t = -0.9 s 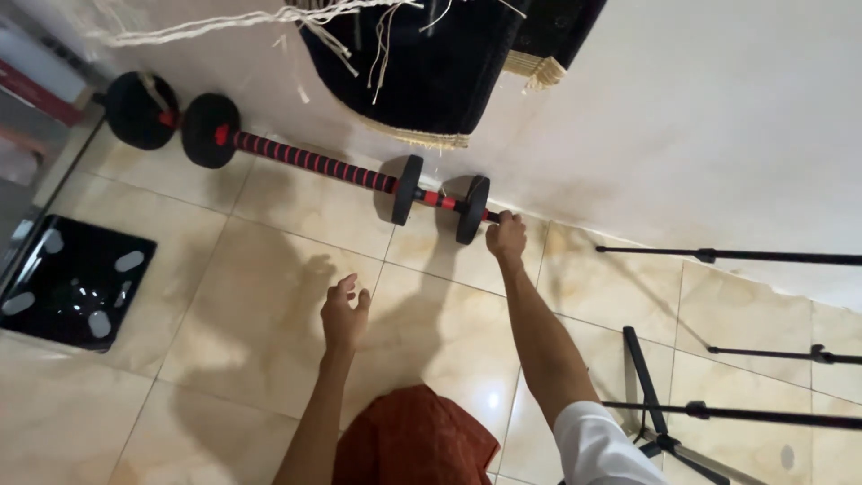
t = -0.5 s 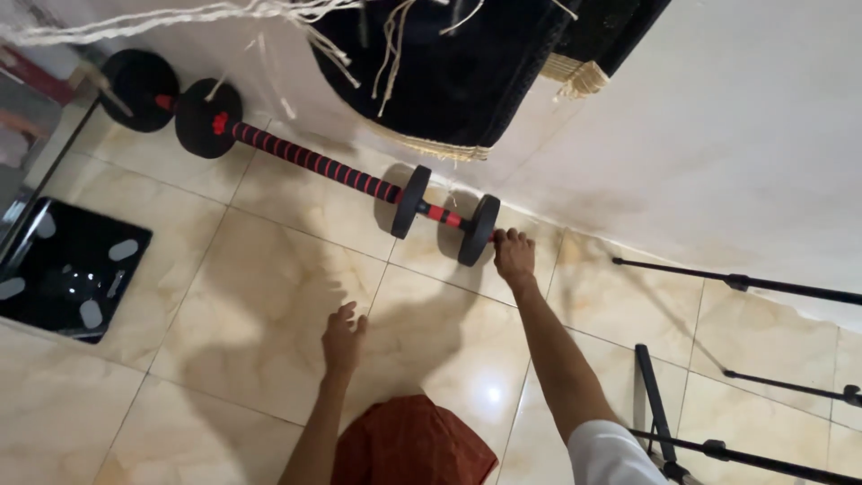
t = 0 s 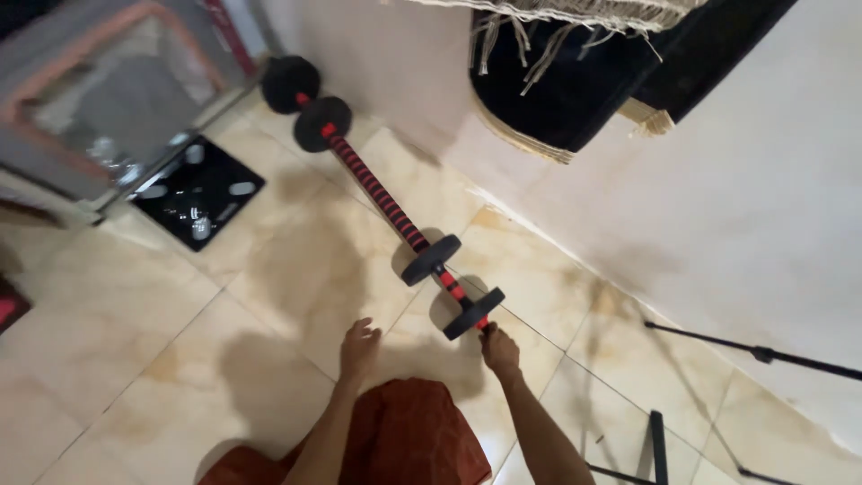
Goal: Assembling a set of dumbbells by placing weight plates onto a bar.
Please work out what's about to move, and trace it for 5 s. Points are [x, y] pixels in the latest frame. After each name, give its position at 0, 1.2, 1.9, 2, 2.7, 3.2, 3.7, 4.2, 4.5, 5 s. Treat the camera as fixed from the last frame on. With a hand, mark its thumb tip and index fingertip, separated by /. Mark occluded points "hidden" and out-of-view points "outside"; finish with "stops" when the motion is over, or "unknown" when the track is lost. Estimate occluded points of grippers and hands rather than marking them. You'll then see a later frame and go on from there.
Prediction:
black and red barbell with weight plates: [374, 190] [343, 235] [283, 275] [283, 275] [283, 275] [257, 285] [274, 315] [209, 469] outside outside
left hand: [378, 330]/[369, 319] outside outside outside [210, 349]/[195, 332] [263, 344]/[235, 331] [257, 370]/[247, 361] outside outside outside
right hand: [480, 331]/[489, 327] [407, 427]/[417, 427] outside [359, 455]/[371, 443] [312, 248]/[337, 246] [248, 249]/[271, 251] [264, 270]/[271, 265] [199, 410]/[202, 410] outside outside

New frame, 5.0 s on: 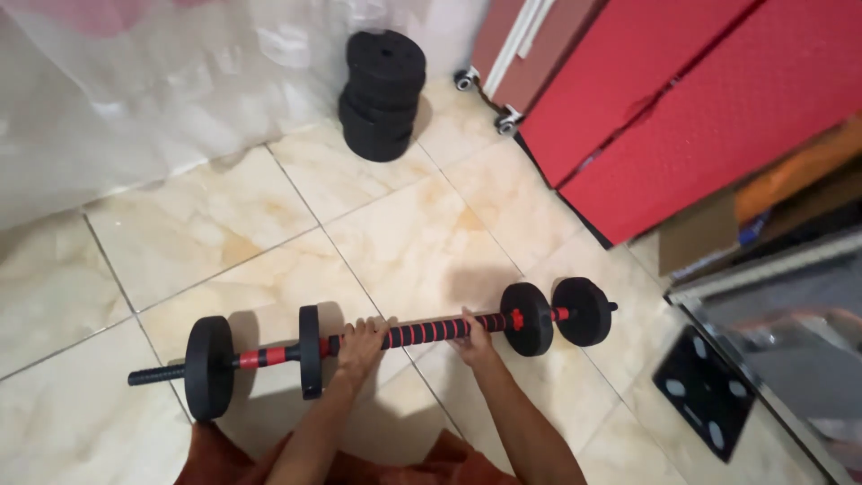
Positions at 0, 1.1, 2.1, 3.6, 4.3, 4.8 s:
black and red barbell with weight plates: [420, 333] [390, 241] [408, 197] [358, 193] [289, 180] [289, 180]
left hand: [376, 340]/[391, 315] [343, 291]/[328, 266] [337, 273]/[317, 256] [346, 286]/[321, 258] [392, 270]/[378, 251] [407, 240]/[391, 226]
right hand: [465, 308]/[459, 312] [422, 280]/[419, 244] [408, 229]/[399, 209] [395, 232]/[398, 209] [452, 266]/[467, 243] [441, 254]/[455, 235]

